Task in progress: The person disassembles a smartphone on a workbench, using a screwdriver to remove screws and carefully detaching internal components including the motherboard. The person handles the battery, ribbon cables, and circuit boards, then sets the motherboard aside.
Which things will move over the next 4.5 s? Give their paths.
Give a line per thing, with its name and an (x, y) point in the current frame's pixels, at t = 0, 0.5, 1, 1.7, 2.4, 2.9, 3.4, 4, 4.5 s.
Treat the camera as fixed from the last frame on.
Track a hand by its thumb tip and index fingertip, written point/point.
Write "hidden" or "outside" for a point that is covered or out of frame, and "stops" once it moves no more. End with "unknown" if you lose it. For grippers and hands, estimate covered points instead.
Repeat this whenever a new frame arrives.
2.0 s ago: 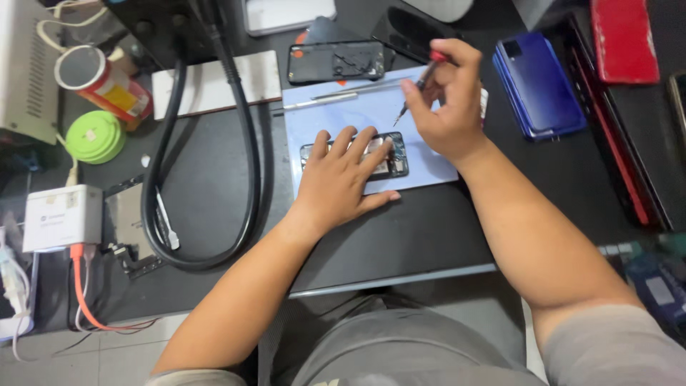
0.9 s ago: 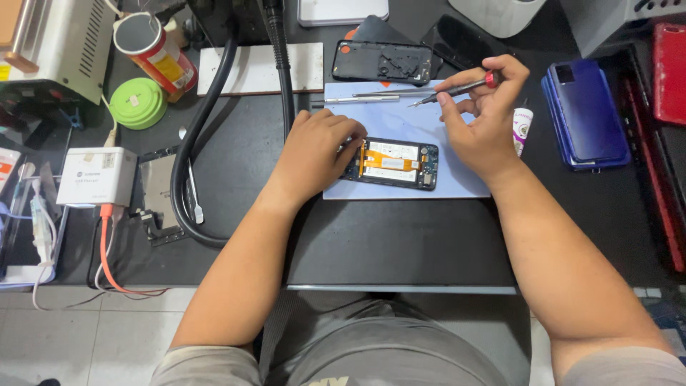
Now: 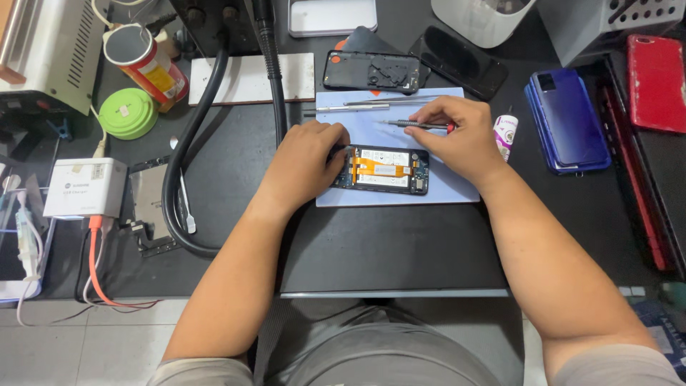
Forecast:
precision screwdriver with red cap: (420, 124) (410, 129) (406, 126) (396, 119) stops
opened smartphone with orange ribbon cable: (379, 169) (379, 172) (393, 175) (384, 173) stops
left hand: (345, 155)/(341, 146) (352, 161)/(345, 133) (374, 195)/(360, 148) (365, 205)/(359, 153) (365, 203)/(371, 172) stops
right hand: (410, 129)/(419, 121) (405, 133)/(408, 121) (406, 133)/(406, 121) (389, 164)/(373, 154) (391, 159)/(382, 152) (396, 165)/(377, 157) (388, 169)/(374, 158) (384, 169)/(376, 160) (384, 174)/(374, 158)

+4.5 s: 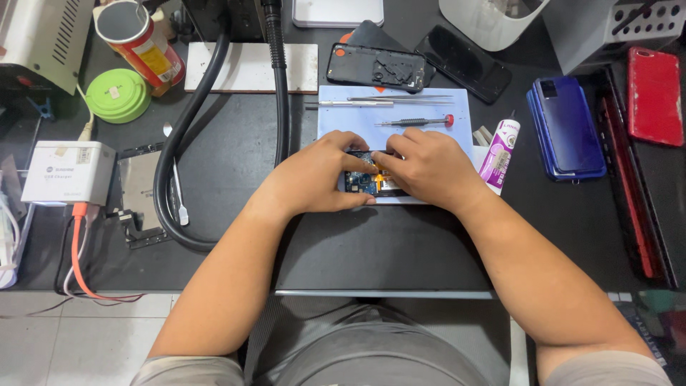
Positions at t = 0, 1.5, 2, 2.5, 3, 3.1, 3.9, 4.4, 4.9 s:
left hand: (368, 203)/(373, 172) (369, 204)/(375, 175) (368, 185)/(365, 157) (374, 190)/(369, 162) (376, 199)/(371, 157) (371, 212)/(372, 155) (361, 167)/(361, 165) (366, 157)/(365, 145) (366, 124)/(356, 115)
right hand: (386, 174)/(377, 158) (388, 171)/(378, 163) (402, 157)/(387, 134) (403, 149)/(392, 129) (400, 153)/(398, 129) (398, 165)/(397, 131) (396, 193)/(390, 142) (404, 208)/(391, 139) (408, 209)/(393, 152)

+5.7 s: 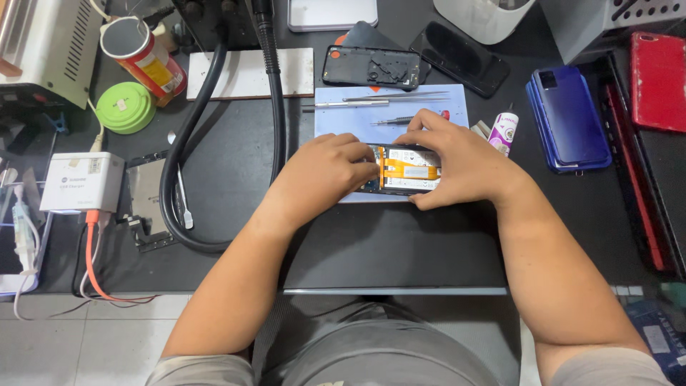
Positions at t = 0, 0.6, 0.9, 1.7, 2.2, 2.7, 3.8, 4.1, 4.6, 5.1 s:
opened smartphone with orange ribbon cable: (400, 169) (409, 170) (411, 169) (402, 178) (405, 178) (405, 174) (389, 175) (391, 176) (383, 169) (354, 157)
blue phone motherboard: (370, 182) hidden hidden (370, 188) (372, 184) (373, 181) (393, 136) (394, 137) (431, 101) (454, 77)
left hand: (365, 183)/(372, 172) (369, 183)/(378, 170) (372, 181)/(380, 166) (363, 180)/(376, 171) (366, 186)/(371, 176) (377, 169)/(377, 154) (394, 182)/(398, 160) (398, 183)/(401, 163) (388, 173)/(391, 151) (377, 170)/(336, 114)
right hand: (419, 202)/(397, 148) (431, 201)/(406, 149) (431, 199)/(407, 150) (423, 205)/(399, 158) (428, 208)/(400, 160) (424, 203)/(398, 152) (410, 129)/(413, 119) (411, 133)/(413, 125) (440, 106)/(451, 102) (459, 90)/(476, 74)

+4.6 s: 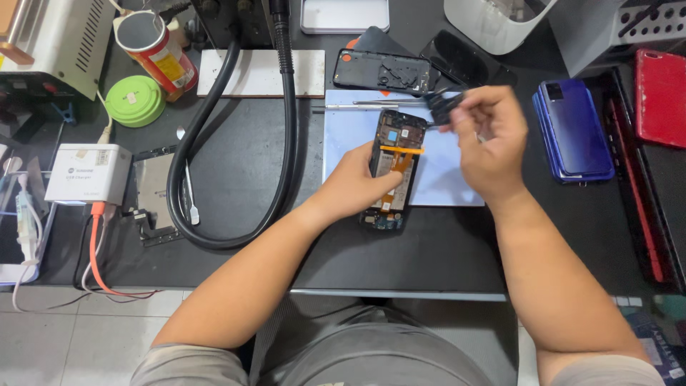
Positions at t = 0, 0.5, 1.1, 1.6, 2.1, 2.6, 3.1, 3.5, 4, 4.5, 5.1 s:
opened smartphone with orange ribbon cable: (392, 172) (365, 158) (348, 154) (356, 160) stops
blue phone motherboard: (444, 106) (466, 84) (452, 89) (416, 114) (402, 134) (399, 133) (400, 127) (402, 123) stops
left hand: (397, 176)/(400, 155) (386, 172)/(348, 116) (370, 162)/(328, 131) (378, 166)/(333, 122) (400, 163)/(379, 95) (396, 157)/(390, 109) (396, 154)/(388, 106) (394, 149)/(387, 97) (388, 145)/(386, 92) (388, 146)/(386, 95) (388, 146)/(387, 98)
right hand: (452, 111)/(463, 108) (471, 97)/(488, 82) (458, 103)/(471, 87) (430, 123)/(436, 102) (416, 141)/(417, 117) (409, 162)/(409, 116) (410, 155)/(412, 110) (412, 152)/(417, 104) stops

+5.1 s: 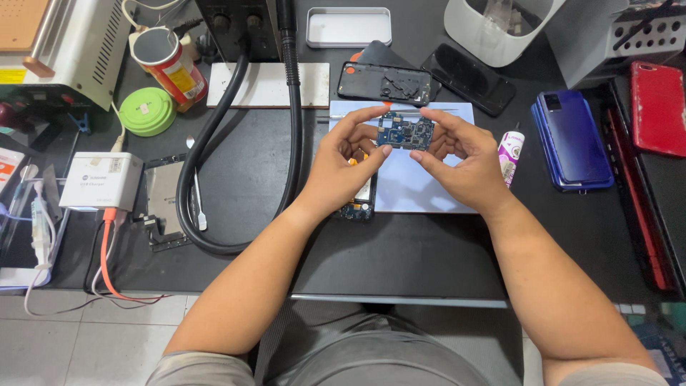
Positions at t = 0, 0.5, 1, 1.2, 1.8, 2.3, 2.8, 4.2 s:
blue phone motherboard: (405, 131) (405, 131) (404, 132) (403, 132) (403, 135) (401, 139) (387, 131) (383, 146)
left hand: (390, 153)/(388, 108) (390, 154)/(389, 109) (393, 156)/(389, 107) (392, 155)/(384, 102) (394, 159)/(391, 111) (398, 164)/(394, 114) (376, 134)/(370, 120) (386, 150)/(394, 151)
right hand: (413, 157)/(419, 113) (413, 157)/(419, 112) (412, 158)/(419, 113) (411, 157)/(419, 112) (409, 160)/(418, 114) (404, 165)/(405, 121) (404, 162)/(403, 137) (403, 165)/(409, 139)

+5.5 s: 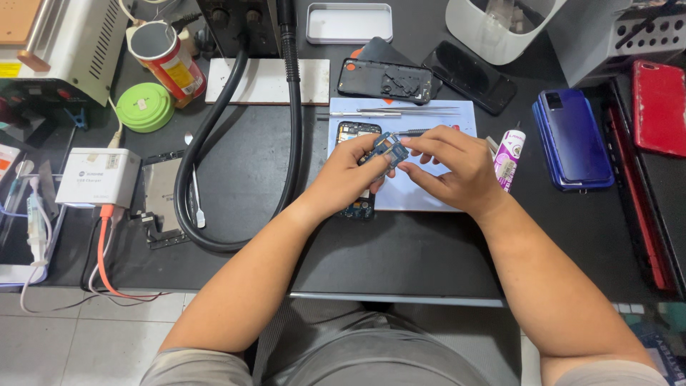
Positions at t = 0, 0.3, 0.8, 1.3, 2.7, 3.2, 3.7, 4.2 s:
blue phone motherboard: (386, 151) (386, 151) (386, 152) (384, 153) (381, 159) (392, 147) (406, 134) (397, 140)
left hand: (391, 157)/(396, 159) (390, 158)/(397, 158) (388, 158)/(397, 159) (392, 158)/(393, 163) (386, 171)/(382, 147) (393, 166)/(387, 127) (390, 155)/(384, 118) (395, 163)/(390, 120)
right hand: (400, 166)/(405, 141) (400, 166)/(405, 142) (399, 168)/(403, 143) (398, 167)/(403, 145) (383, 183)/(387, 139) (402, 164)/(404, 134) (410, 154)/(424, 124) (401, 161)/(419, 121)

